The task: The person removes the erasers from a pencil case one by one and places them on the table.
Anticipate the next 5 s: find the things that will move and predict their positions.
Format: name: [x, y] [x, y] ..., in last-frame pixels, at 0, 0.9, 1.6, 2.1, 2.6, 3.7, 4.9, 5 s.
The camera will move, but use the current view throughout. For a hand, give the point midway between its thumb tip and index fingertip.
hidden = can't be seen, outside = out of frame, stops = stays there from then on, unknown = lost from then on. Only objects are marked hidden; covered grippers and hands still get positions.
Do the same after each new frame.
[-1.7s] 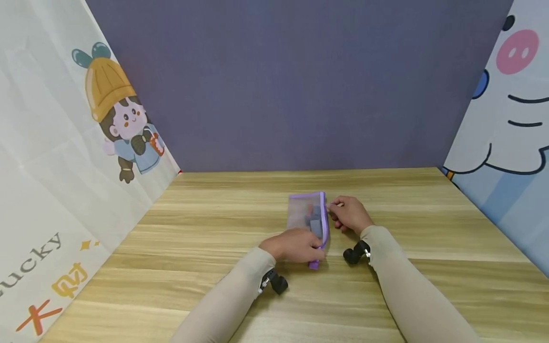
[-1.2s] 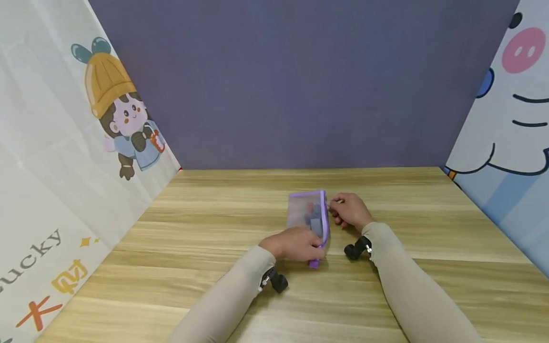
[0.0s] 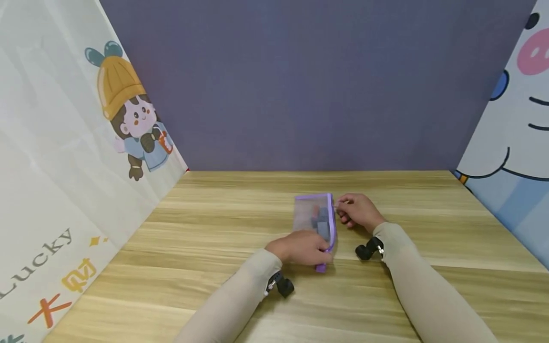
right hand: [339, 207] [339, 206] [340, 205] [340, 202] [339, 201] [339, 197] [342, 193] [342, 193]

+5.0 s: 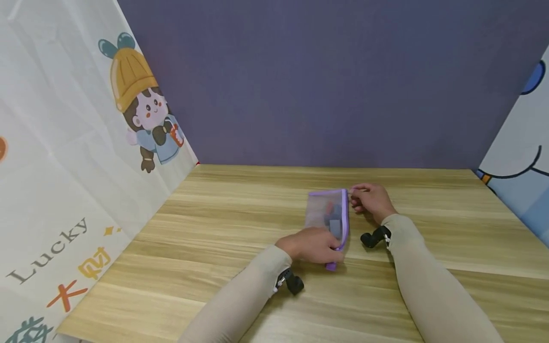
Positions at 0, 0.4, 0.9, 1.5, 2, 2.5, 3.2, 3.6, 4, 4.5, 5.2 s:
left hand: [335, 256] [336, 258] [338, 259] [343, 264] [347, 259] [344, 245] [346, 234] [344, 230] [344, 225] [348, 223] [342, 222]
right hand: [355, 190] [358, 188] [359, 190] [356, 198] [355, 204] [355, 206] [354, 207] stops

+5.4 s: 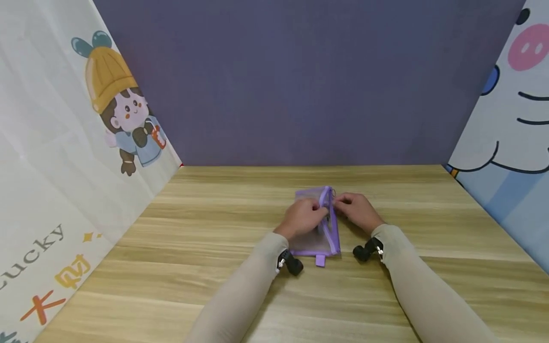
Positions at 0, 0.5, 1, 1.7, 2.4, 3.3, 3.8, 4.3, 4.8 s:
left hand: [325, 215] [322, 218] [318, 214] [316, 212] [316, 211] [308, 213] stops
right hand: [336, 205] [336, 205] [336, 204] [335, 206] [333, 210] [333, 207] [331, 209] [327, 214] [327, 216]

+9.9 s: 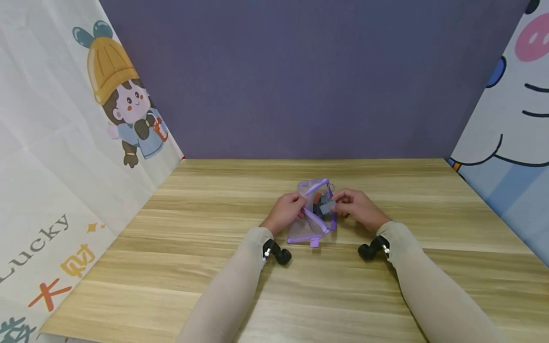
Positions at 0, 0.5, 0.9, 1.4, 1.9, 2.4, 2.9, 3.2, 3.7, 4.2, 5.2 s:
gray rectangular eraser: [327, 207] [329, 205] [330, 202] [335, 197] [337, 196] [341, 194] [345, 193] [347, 192] [351, 191] [360, 190] [373, 189]
right hand: [335, 205] [338, 204] [339, 202] [345, 196] [347, 194] [350, 192] [354, 192] [357, 192] [360, 191] [369, 187] [383, 187]

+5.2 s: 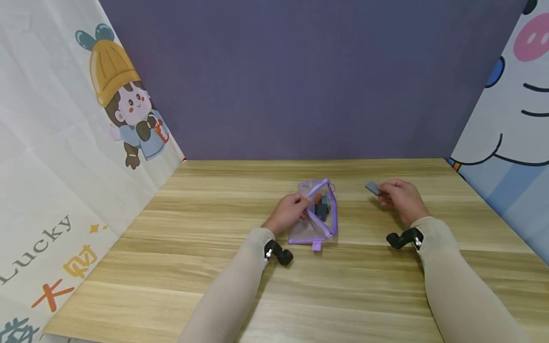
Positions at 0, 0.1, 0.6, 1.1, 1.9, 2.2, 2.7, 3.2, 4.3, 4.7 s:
gray rectangular eraser: [373, 189] [374, 189] [382, 188] [385, 191] [384, 195] [384, 196] [382, 198] [375, 200] stops
right hand: [383, 187] [385, 186] [392, 186] [394, 188] [394, 190] [394, 190] [397, 191] [398, 191] [390, 185] [376, 186]

